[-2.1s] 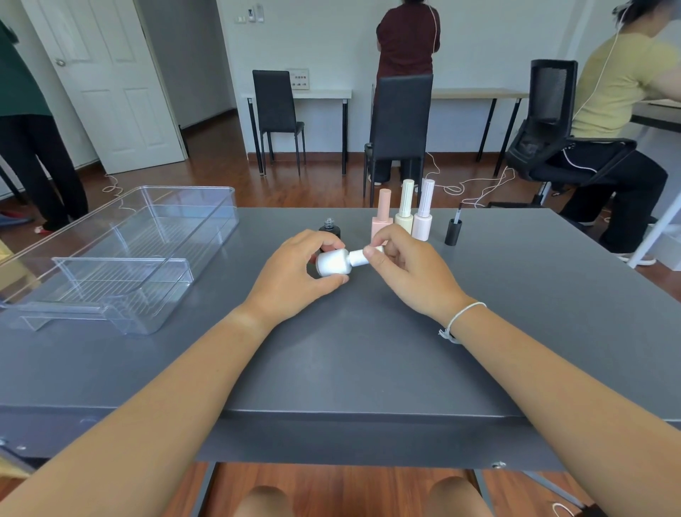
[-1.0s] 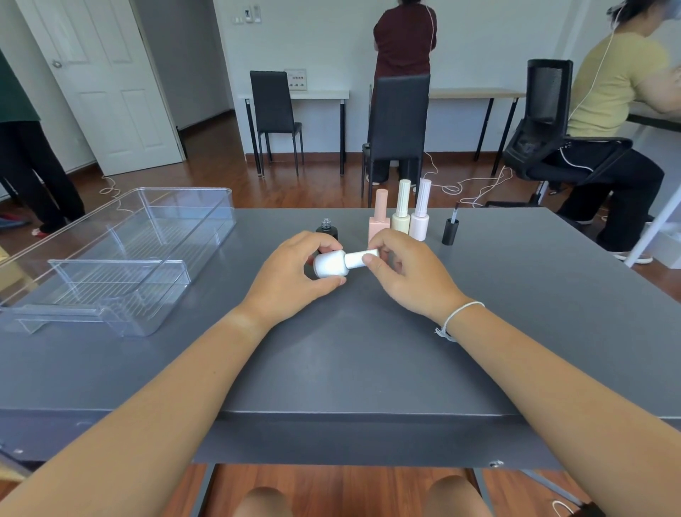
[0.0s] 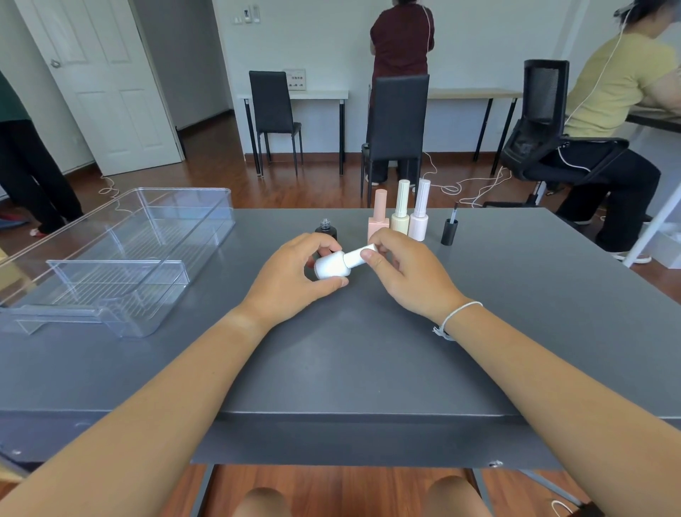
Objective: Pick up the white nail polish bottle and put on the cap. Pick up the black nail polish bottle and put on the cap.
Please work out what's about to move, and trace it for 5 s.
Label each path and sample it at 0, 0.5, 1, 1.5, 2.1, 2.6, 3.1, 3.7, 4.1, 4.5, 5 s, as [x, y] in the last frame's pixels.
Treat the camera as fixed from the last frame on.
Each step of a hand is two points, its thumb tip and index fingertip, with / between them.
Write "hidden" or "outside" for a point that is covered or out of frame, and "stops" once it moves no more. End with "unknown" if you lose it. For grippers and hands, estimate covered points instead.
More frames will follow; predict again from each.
white nail polish bottle: [338, 263] [369, 200] [349, 216] [346, 224] [345, 218] stops
black nail polish bottle: [326, 229] [326, 229] [324, 234] [325, 235] [332, 239] [336, 240] [331, 240] [335, 244] [337, 249] stops
black brush cap: [449, 231] [449, 231] [449, 231] [449, 231] [449, 231] [452, 227] [387, 230] [386, 236] [381, 241] [371, 244] [369, 244]
left hand: [347, 281]/[344, 254] [327, 244]/[312, 225] [332, 239]/[322, 225] [336, 243]/[329, 233] [339, 246]/[333, 234] [340, 249]/[335, 233] [341, 253]/[339, 229] [344, 258]/[344, 233] [348, 264]/[349, 238] [353, 267]/[356, 243] [351, 267]/[355, 240]
right hand: [365, 251]/[370, 260] [374, 161]/[377, 171] [342, 184]/[347, 187] [337, 191]/[342, 190] [448, 222]/[476, 205] [445, 227]/[451, 232] [385, 233]/[371, 217] [381, 241]/[369, 227] [377, 246]/[363, 230] [370, 248]/[371, 243] [375, 247]/[380, 247]

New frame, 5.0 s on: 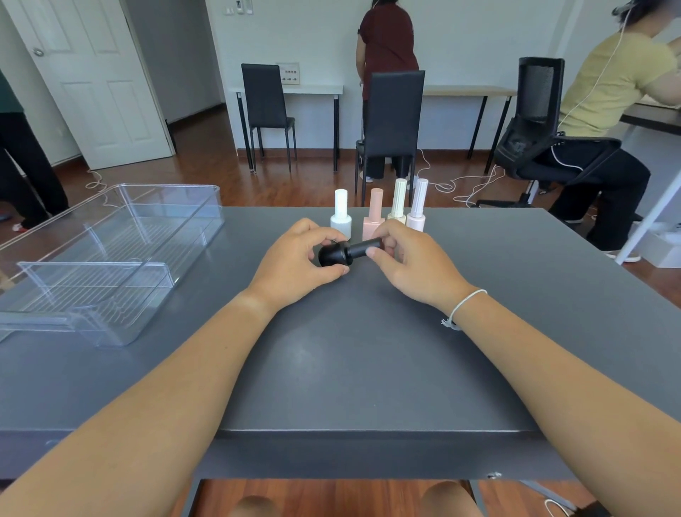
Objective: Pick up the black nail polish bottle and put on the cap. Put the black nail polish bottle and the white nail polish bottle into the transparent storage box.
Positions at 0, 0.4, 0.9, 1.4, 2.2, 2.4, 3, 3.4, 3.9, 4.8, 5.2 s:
white nail polish bottle: [340, 217] [340, 217] [340, 217] [340, 217] [340, 217] [340, 217] [340, 217] [340, 217] [340, 217] [329, 209] [204, 138]
black nail polish bottle: [333, 254] [334, 255] [333, 254] [334, 255] [335, 256] [337, 256] [317, 217] [312, 224] [310, 227] [296, 210] [160, 147]
black brush cap: [365, 247] [361, 250] [364, 248] [360, 251] [363, 249] [365, 246] [326, 192] [312, 202] [310, 203] [291, 184] [145, 115]
left hand: [345, 269]/[349, 242] [346, 269]/[350, 241] [346, 268]/[350, 240] [346, 269]/[349, 240] [347, 269]/[349, 243] [348, 267]/[349, 240] [311, 269]/[307, 251] [312, 269]/[306, 252] [310, 260]/[305, 246] [292, 180]/[295, 168] [149, 109]/[151, 94]
right hand: [370, 249]/[376, 249] [371, 237]/[383, 255] [368, 248]/[375, 244] [371, 238]/[387, 261] [368, 248]/[372, 247] [368, 244]/[372, 245] [324, 179]/[322, 183] [307, 191]/[304, 185] [313, 178]/[309, 170] [326, 180]/[322, 180] [207, 100]/[203, 105]

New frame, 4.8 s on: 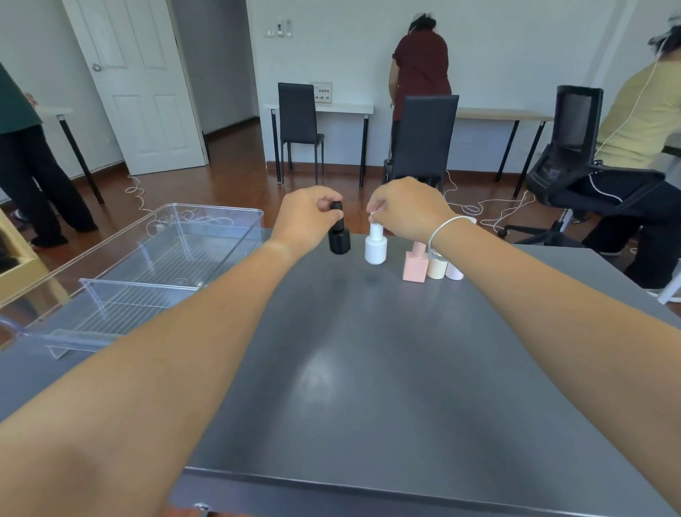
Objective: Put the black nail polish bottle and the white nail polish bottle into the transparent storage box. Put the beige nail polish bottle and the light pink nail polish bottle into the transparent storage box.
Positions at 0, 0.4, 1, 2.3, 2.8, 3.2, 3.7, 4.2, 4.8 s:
white nail polish bottle: [376, 244] [265, 173] [240, 223] [249, 230] stops
black nail polish bottle: [339, 241] [220, 177] [215, 228] [232, 234] stops
black brush cap: [337, 215] [211, 148] [208, 204] hidden [228, 212] stops
beige nail polish bottle: [436, 267] [436, 267] [436, 267] [436, 267] [436, 267] [447, 257] [452, 246] [362, 163] [151, 198]
light pink nail polish bottle: [454, 271] [454, 271] [454, 271] [454, 271] [454, 271] [470, 255] [479, 254] [408, 166] [192, 191]
left hand: [338, 211]/[342, 199] [211, 140]/[214, 126] [207, 202]/[210, 189] [265, 173]/[273, 160] [442, 207]/[446, 191] [457, 229]/[461, 218] [456, 208]/[465, 203] [356, 113]/[362, 104] [135, 155]/[143, 146]
right hand: [372, 213]/[368, 213] [267, 135]/[262, 139] [234, 199]/[234, 197] [307, 189]/[299, 175] [483, 208]/[477, 191] [469, 237]/[468, 221] [483, 221]/[484, 220] [415, 114]/[418, 110] [195, 150]/[189, 147]

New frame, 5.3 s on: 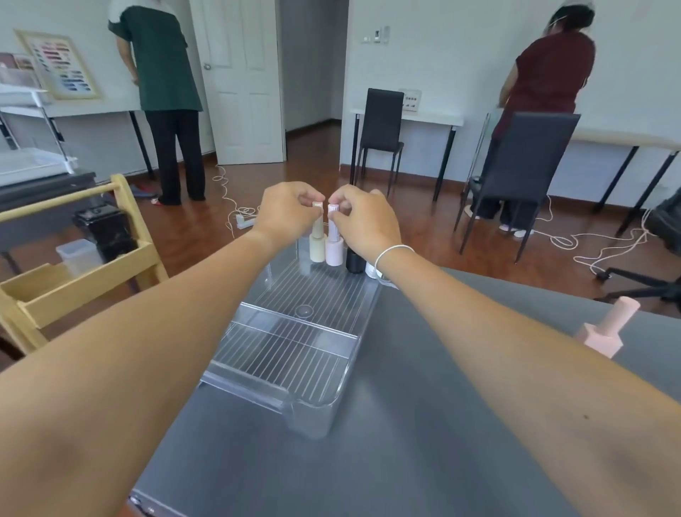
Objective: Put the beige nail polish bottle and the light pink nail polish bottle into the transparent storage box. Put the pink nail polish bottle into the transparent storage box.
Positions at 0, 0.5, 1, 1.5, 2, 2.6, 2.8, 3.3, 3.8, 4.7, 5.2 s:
pink square nail polish bottle: [604, 333] [604, 333] [604, 333] [604, 333] [604, 333] [609, 344] [612, 346] [508, 266] [303, 236] [304, 242] [305, 242]
left hand: [314, 209]/[323, 201] [322, 210]/[328, 201] [330, 197]/[333, 179] [501, 247]/[511, 229] [628, 328]/[638, 289] [624, 317]/[640, 298] [623, 313]/[639, 306] [510, 228]/[530, 216] [296, 204]/[312, 186] [300, 215]/[310, 207] [300, 215]/[311, 206]
right hand: [337, 208]/[327, 204] [346, 211]/[338, 207] [369, 214]/[364, 201] [566, 336]/[552, 329] [659, 396]/[658, 371] [637, 395]/[635, 374] [640, 396]/[636, 375] [550, 357]/[545, 337] [356, 290]/[358, 264] [361, 294]/[357, 301] [361, 293]/[357, 301]

